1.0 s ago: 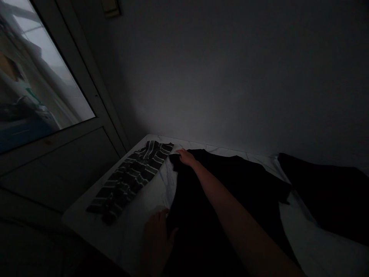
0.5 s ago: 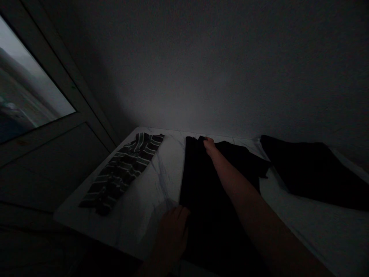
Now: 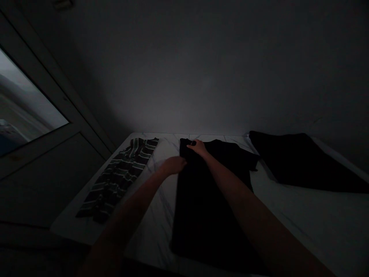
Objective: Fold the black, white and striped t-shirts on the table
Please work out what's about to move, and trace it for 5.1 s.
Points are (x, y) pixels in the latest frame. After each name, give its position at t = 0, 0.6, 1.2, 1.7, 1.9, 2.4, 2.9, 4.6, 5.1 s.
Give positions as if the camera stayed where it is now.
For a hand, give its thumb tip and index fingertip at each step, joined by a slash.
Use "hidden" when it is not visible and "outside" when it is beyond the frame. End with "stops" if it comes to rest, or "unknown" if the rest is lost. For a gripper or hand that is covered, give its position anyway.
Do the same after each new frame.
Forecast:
black t-shirt: (212, 192) (212, 192) (216, 186) (217, 190) (216, 187) (214, 193) (214, 192) (201, 194) (203, 198)
left hand: (186, 164)/(184, 167) (191, 149)/(189, 143) (190, 252)/(190, 232) (185, 251)/(190, 251) (187, 221)/(187, 224) (190, 150)/(193, 147) (197, 153)/(196, 145) unknown
right hand: (187, 146)/(191, 145) (197, 148)/(194, 146) (200, 231)/(189, 226) (198, 255)/(194, 252) (197, 224)/(194, 223) (196, 160)/(193, 160) (208, 175)/(213, 165) (235, 254)/(222, 237) (224, 157)/(220, 152)

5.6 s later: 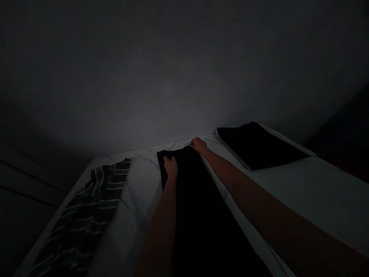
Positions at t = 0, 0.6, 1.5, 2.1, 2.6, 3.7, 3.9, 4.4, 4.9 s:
black t-shirt: (199, 212) (208, 221) (223, 232) (215, 228) outside (235, 244) (249, 248) (320, 219) (277, 142)
left hand: (172, 158)/(169, 155) (171, 162)/(174, 158) (189, 191)/(186, 182) outside/(185, 264) outside (175, 196)/(168, 186) (182, 200)/(172, 186) (228, 194)/(223, 175) (249, 144)/(237, 134)
right hand: (191, 145)/(191, 144) (184, 166)/(182, 156) outside/(227, 254) (248, 256)/(231, 259) (286, 270)/(261, 258) (212, 181)/(218, 180) (213, 188)/(219, 190) (260, 178)/(251, 172) (264, 132)/(264, 133)

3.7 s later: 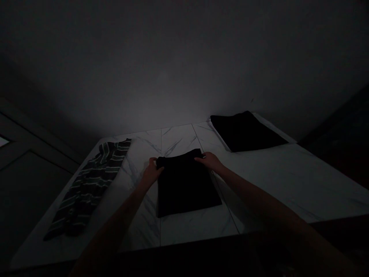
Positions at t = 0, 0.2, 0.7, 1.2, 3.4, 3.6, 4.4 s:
black t-shirt: (186, 183) (189, 183) (241, 167) (273, 114) (254, 130) stops
striped t-shirt: (89, 185) (89, 185) (89, 185) (89, 185) (90, 183) (97, 192) (180, 201)
left hand: (163, 168)/(158, 161) (167, 170)/(161, 160) (201, 164)/(200, 151) (234, 130)/(225, 121) (117, 171)/(114, 171) (138, 176)/(139, 173) (182, 169)/(177, 157)
right hand: (195, 159)/(201, 159) (194, 164)/(200, 166) (233, 156)/(228, 152) (251, 120)/(252, 121) unknown

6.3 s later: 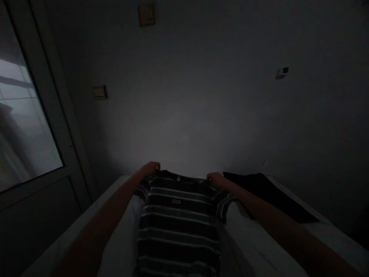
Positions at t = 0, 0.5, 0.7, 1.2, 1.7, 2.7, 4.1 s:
striped t-shirt: (179, 227) (180, 143) (180, 155) (183, 185) (197, 192) (201, 200) (191, 187)
left hand: (156, 172)/(158, 170) (156, 130)/(157, 130) (153, 135)/(152, 135) (162, 153)/(163, 154) (182, 172)/(185, 172) (188, 188)/(199, 182) (157, 167)/(158, 167)
right hand: (211, 182)/(207, 180) (214, 132)/(215, 133) (213, 139)/(219, 141) (218, 147)/(220, 155) (209, 171)/(208, 176) (199, 183)/(197, 184) (218, 174)/(216, 177)

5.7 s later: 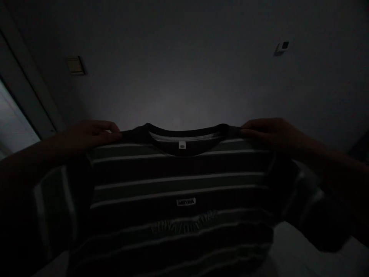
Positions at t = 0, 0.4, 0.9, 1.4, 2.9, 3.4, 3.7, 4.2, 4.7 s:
striped t-shirt: (182, 223) (178, 226) (177, 216) (177, 214) (180, 206) (176, 209) (174, 212) (178, 204) (174, 205)
left hand: (115, 138)/(118, 147) (151, 170)/(149, 171) (154, 169)/(152, 169) (170, 176)/(168, 168) (128, 177)/(129, 172) (144, 178)/(149, 173) (147, 178)/(149, 172) (184, 175)/(185, 172) (212, 181)/(206, 174)
right hand: (232, 135)/(233, 141) (198, 169)/(199, 172) (192, 167)/(195, 169) (174, 176)/(175, 169) (145, 178)/(148, 171) (139, 194)/(140, 182) (169, 190)/(175, 179) outside/(186, 253) (223, 172)/(217, 168)

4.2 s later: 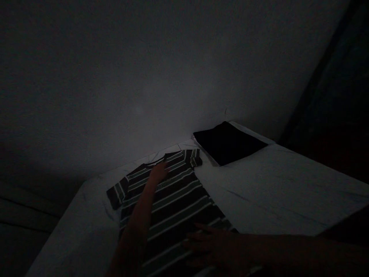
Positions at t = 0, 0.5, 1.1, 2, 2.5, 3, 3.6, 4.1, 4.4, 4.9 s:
left hand: (168, 169)/(169, 165) (198, 164)/(191, 158) (196, 162)/(190, 157) (205, 169)/(205, 164) (188, 165)/(191, 156) (196, 164)/(196, 158) (204, 169)/(204, 163) unknown
right hand: outside/(185, 270) (207, 150)/(200, 149) (196, 153)/(193, 150) (186, 157)/(183, 154) (203, 162)/(204, 164) (202, 165)/(203, 168) (192, 155)/(190, 155) (164, 183)/(157, 176) unknown

